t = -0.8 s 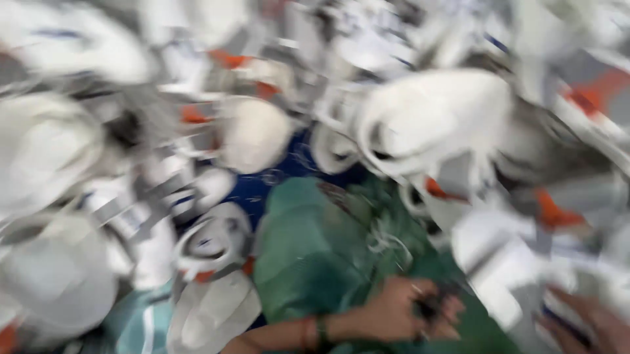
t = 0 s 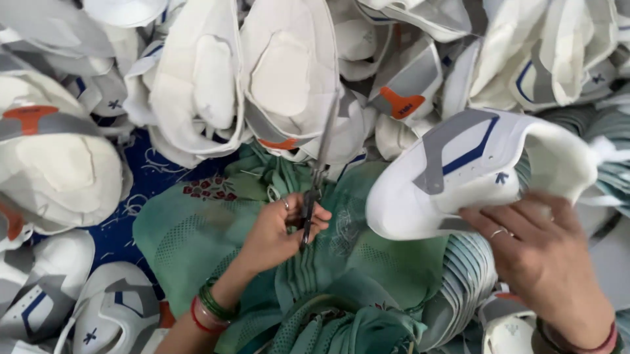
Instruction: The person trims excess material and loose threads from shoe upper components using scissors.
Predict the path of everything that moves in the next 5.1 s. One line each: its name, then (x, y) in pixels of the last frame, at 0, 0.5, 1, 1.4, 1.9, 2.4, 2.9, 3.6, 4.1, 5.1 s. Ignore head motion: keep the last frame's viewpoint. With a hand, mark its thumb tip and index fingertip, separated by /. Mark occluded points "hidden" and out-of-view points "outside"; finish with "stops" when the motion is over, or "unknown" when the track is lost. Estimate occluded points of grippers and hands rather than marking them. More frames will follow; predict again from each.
metal scissors: (318, 177) (375, 204) (372, 208) (371, 211) (374, 214) (371, 208) (377, 210) (377, 216) (378, 209) (391, 212)
white shoe upper with grey and blue trim: (477, 172) (444, 187) (442, 186) stops
left hand: (315, 228)/(318, 215) (363, 237)/(368, 220) (337, 221)/(342, 205) (337, 220)/(343, 204) (340, 217)/(348, 201) (335, 220)/(342, 201) (343, 211)/(348, 199) (336, 225)/(345, 211) (334, 213)/(347, 202) (348, 217)/(357, 208)
right hand: (497, 240)/(467, 211) (436, 223)/(434, 202) (472, 212)/(476, 206) (434, 222)/(444, 207) (445, 213)/(450, 213) (474, 215)/(478, 207) (435, 211)/(442, 209) (441, 210)/(443, 203) (441, 212)/(445, 210) (457, 223)/(460, 222)

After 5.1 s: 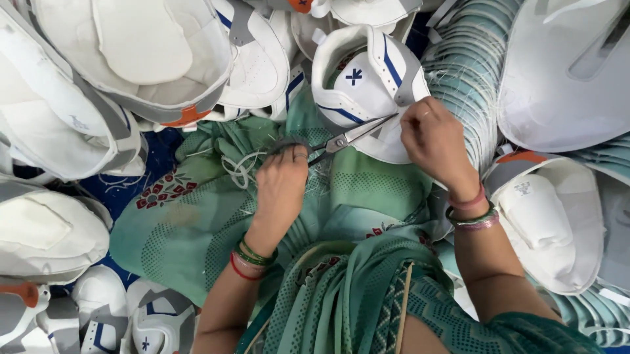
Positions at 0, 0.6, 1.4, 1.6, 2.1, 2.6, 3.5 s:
metal scissors: (337, 144) (307, 141) (321, 135) (319, 95) (306, 119) (313, 128) (320, 140)
white shoe upper with grey and blue trim: (369, 90) (371, 92) (432, 82) (403, 66) stops
left hand: (293, 170)/(298, 157) (292, 180)/(287, 167) (358, 171)/(334, 138) (345, 130)/(333, 122) (307, 154)/(292, 128) (275, 150)/(276, 134) (286, 166)/(284, 150)
right hand: (407, 126)/(409, 124) (381, 151)/(379, 150) (430, 94)/(436, 71) (472, 86)/(482, 68) (379, 93)/(380, 89) (391, 94)/(394, 95) (386, 92)/(389, 91)

